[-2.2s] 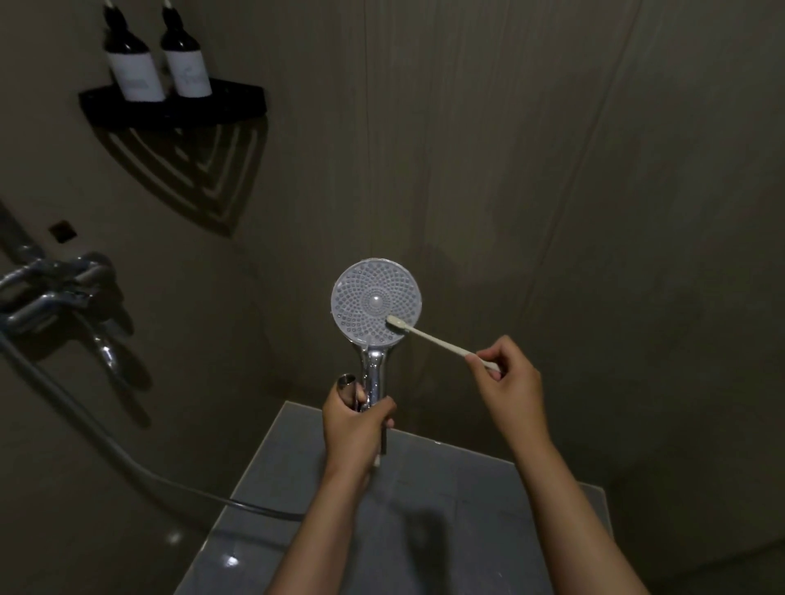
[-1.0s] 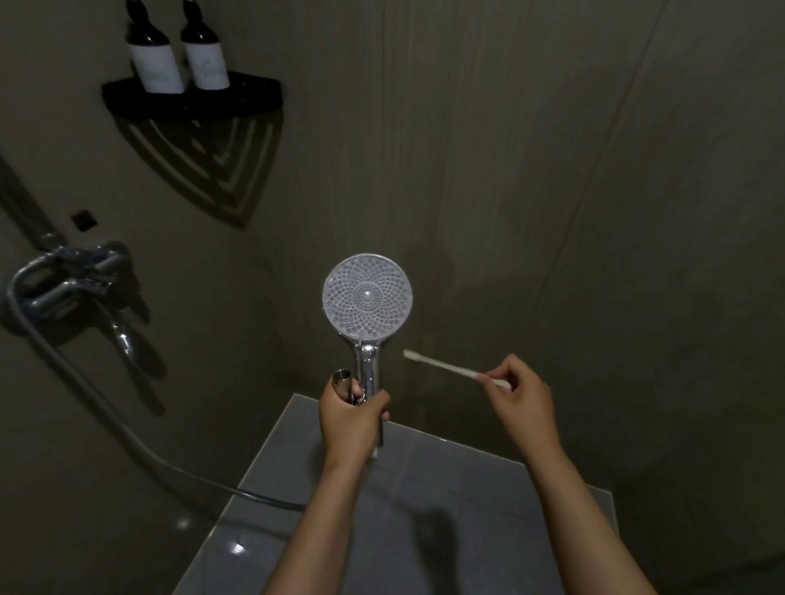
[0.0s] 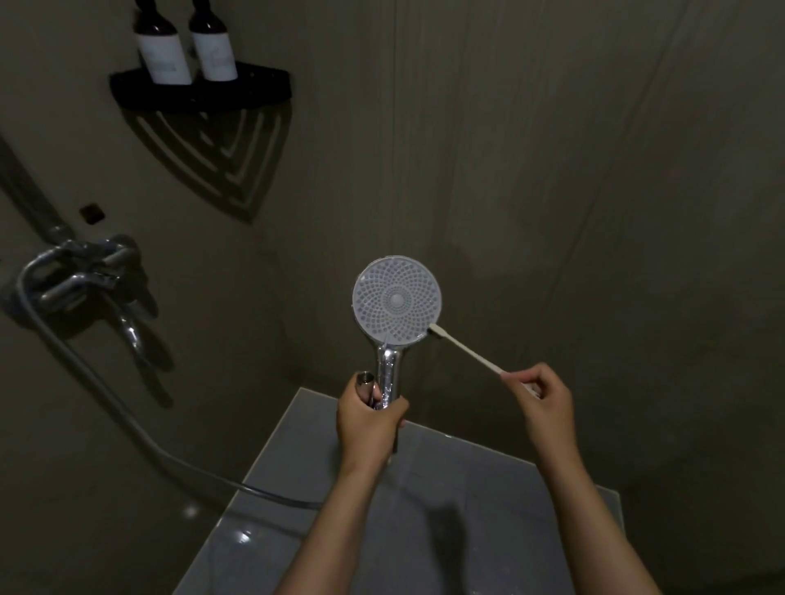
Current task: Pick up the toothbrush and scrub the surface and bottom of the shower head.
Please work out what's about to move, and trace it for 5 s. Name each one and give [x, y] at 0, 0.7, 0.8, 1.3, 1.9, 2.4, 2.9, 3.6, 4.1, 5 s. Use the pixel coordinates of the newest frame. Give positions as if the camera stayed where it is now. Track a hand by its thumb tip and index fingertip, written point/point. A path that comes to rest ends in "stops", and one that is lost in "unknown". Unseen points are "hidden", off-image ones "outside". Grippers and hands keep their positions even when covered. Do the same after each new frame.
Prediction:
chrome handheld shower head with hose: [395, 323] [390, 330] [392, 329] [406, 326] [414, 330] [410, 334] [412, 334] [415, 336] [423, 336] [390, 350]
white toothbrush with dark bristles: [482, 359] [444, 372] [447, 371] [444, 355] [466, 343] [426, 365] [437, 354] [432, 354] [449, 327] [418, 353]
left hand: [399, 403]/[379, 400] [397, 407]/[385, 400] [399, 407]/[385, 400] [407, 409]/[391, 403] [415, 413]/[394, 408] [414, 415]/[402, 406] [415, 414]/[401, 408] [415, 419]/[402, 412] [419, 421]/[402, 416] [387, 436]/[369, 431]
right hand: [503, 375]/[509, 387] [466, 383]/[478, 392] [468, 383]/[479, 391] [463, 371]/[476, 384] [486, 358]/[497, 374] [449, 379]/[462, 391] [453, 371]/[464, 386] [448, 375]/[454, 390] [467, 352]/[468, 364] [430, 376]/[430, 387]

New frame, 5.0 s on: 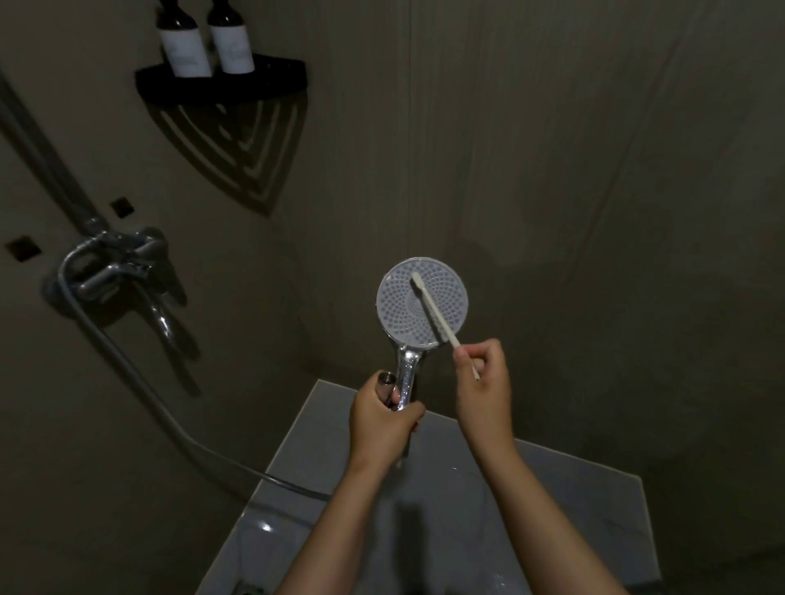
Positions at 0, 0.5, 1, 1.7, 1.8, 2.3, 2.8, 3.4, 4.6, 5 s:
chrome handheld shower head with hose: [418, 326] [426, 324] [418, 319] [434, 317] [433, 316] [458, 313] [465, 313] [449, 309] [430, 309] [428, 306]
white toothbrush with dark bristles: [446, 328] [455, 310] [406, 331] [422, 321] [455, 306] [428, 318] [470, 303] [491, 308] [471, 337] [502, 319]
left hand: [418, 409]/[401, 404] [426, 409]/[407, 404] [426, 397]/[418, 393] [441, 399]/[422, 397] [441, 399]/[420, 395] [460, 391]/[447, 390] [466, 397]/[450, 392] [455, 388]/[442, 384] [442, 384]/[426, 384] [438, 381]/[426, 380]
right hand: [459, 349]/[460, 359] [471, 332]/[474, 344] [423, 349]/[425, 360] [446, 340]/[450, 349] [473, 328]/[473, 336] [451, 340]/[453, 348] [488, 324]/[490, 332] [507, 327]/[508, 338] [492, 359]/[498, 369] [519, 339]/[520, 348]

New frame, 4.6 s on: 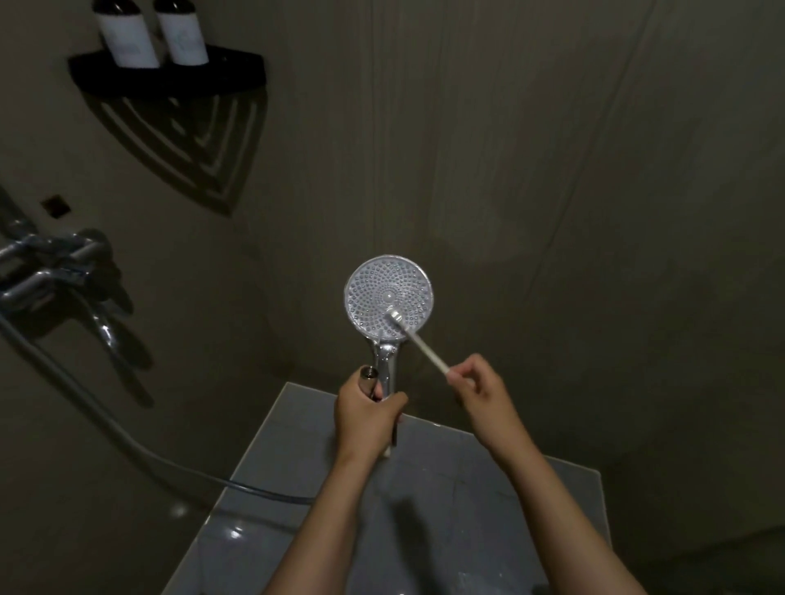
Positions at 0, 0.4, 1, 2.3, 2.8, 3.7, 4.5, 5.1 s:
chrome handheld shower head with hose: [388, 321] [385, 319] [378, 318] [392, 309] [384, 307] [345, 287] [337, 297] [375, 338]
white toothbrush with dark bristles: [428, 351] [459, 332] [448, 346] [454, 384] [475, 381] [479, 350] [493, 343] [441, 349]
left hand: [399, 399]/[381, 400] [396, 395]/[381, 396] [391, 391]/[373, 394] [417, 370]/[390, 369] [419, 361]/[392, 366] [406, 317]/[390, 332] [391, 306]/[373, 326] [377, 317]/[387, 319]
right hand: [449, 373]/[454, 384] [475, 352]/[476, 362] [468, 365]/[473, 376] [471, 356]/[522, 371] [496, 346]/[548, 366] [501, 327]/[535, 359] [521, 319]/[555, 356] [480, 364]/[452, 341]

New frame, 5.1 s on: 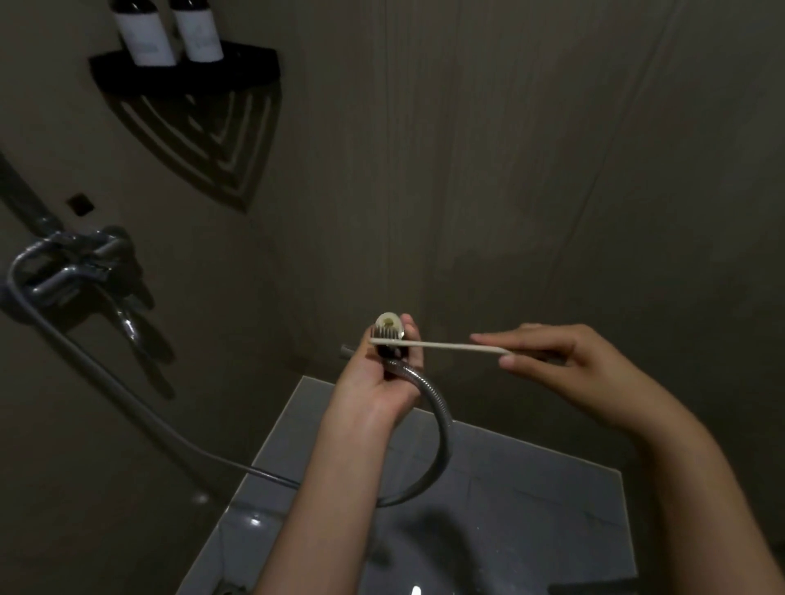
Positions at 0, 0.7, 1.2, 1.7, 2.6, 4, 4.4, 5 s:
white toothbrush with dark bristles: [456, 346] [460, 353] [492, 354] [467, 381] [493, 364] [487, 387] [477, 367] [481, 370]
left hand: [391, 312]/[400, 315] [386, 309]/[389, 318] [385, 314]/[391, 321] [418, 350]/[413, 353] [427, 355]/[416, 357] [425, 350]/[418, 354] [427, 347]/[421, 353] [427, 350]/[425, 354]
right hand: [496, 362]/[467, 337] [502, 366]/[475, 346] [534, 368]/[509, 360] [491, 389]/[485, 381] [531, 376]/[518, 365] [526, 388]/[511, 392] [515, 369]/[504, 377] [520, 371]/[507, 380]

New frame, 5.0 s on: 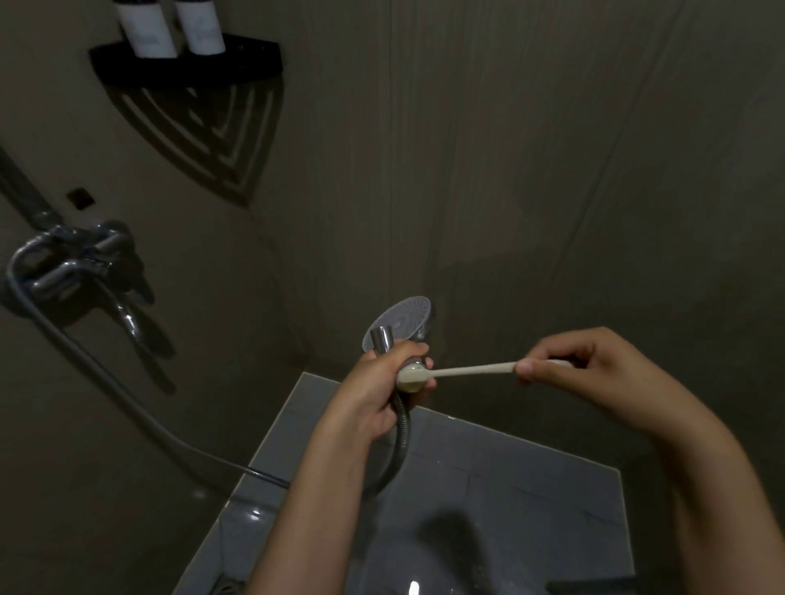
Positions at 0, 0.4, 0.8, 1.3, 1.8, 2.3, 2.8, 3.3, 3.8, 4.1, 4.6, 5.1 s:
chrome handheld shower head with hose: [404, 337] [395, 302] [417, 270] [437, 271] [458, 282] [440, 280] [439, 279] [426, 275] [429, 274] [409, 274] [411, 272] [391, 290]
white toothbrush with dark bristles: [486, 369] [488, 311] [484, 286] [451, 291] [511, 223] [443, 286] [513, 249] [449, 318] [519, 264] [511, 286] [486, 286] [483, 276]
left hand: [431, 348]/[428, 352] [432, 353]/[408, 356] [438, 361]/[420, 366] [452, 374]/[447, 381] [462, 382]/[448, 402] [455, 382]/[439, 395] [450, 380]/[439, 403] [443, 372]/[434, 392] [444, 374]/[432, 397] [436, 370]/[430, 392] [431, 370]/[417, 391] [417, 376]/[402, 395]
right hand: [526, 371]/[512, 380] [530, 320]/[528, 361] [514, 314]/[512, 334] [478, 312]/[478, 326] [527, 245]/[527, 257] [462, 299]/[455, 311] [530, 268]/[516, 284] [470, 327]/[469, 349] [544, 287]/[531, 305] [530, 305]/[522, 325] [509, 304]/[501, 323] [506, 298]/[497, 326]

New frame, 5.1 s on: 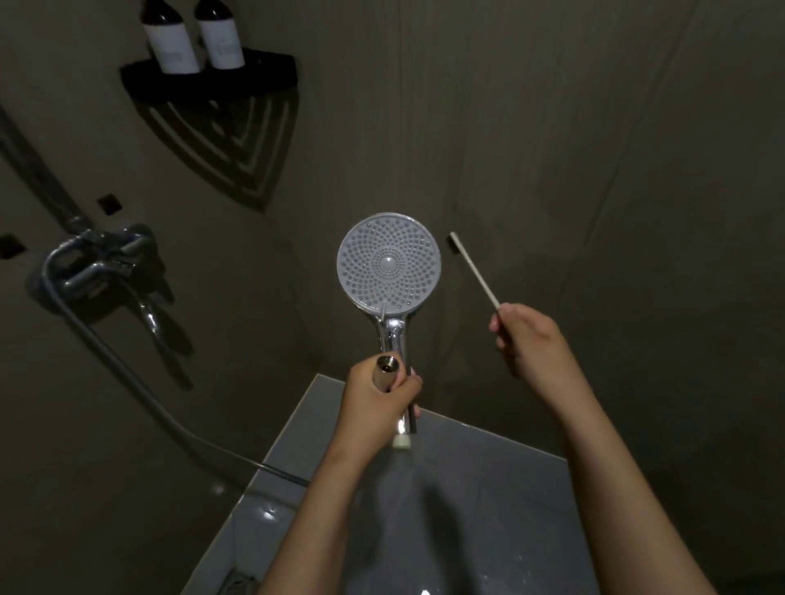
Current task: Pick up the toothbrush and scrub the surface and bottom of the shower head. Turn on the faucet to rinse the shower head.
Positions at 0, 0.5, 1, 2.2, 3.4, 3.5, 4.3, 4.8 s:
chrome handheld shower head with hose: [390, 293] [363, 330] [314, 365] [214, 384] [199, 376] stops
white toothbrush with dark bristles: [481, 281] [431, 309] [376, 320] [222, 332] [193, 281] [193, 281] [195, 281] [235, 302]
chrome faucet lever: [143, 275] [143, 275] [143, 275] [143, 275] [153, 279] [154, 280] [161, 284] [164, 285]
left hand: [414, 378]/[396, 395] [389, 402]/[380, 416] [347, 433]/[331, 420] [235, 418]/[227, 406] [211, 422]/[193, 399] [212, 422]/[193, 399] [209, 417]/[191, 396] [212, 421]/[196, 402]
right hand: [504, 303]/[493, 330] [451, 323]/[448, 350] [396, 335]/[394, 358] [222, 343]/[208, 344] [196, 287]/[182, 290] [197, 287]/[182, 290] [198, 287]/[183, 290] [238, 307]/[223, 309]

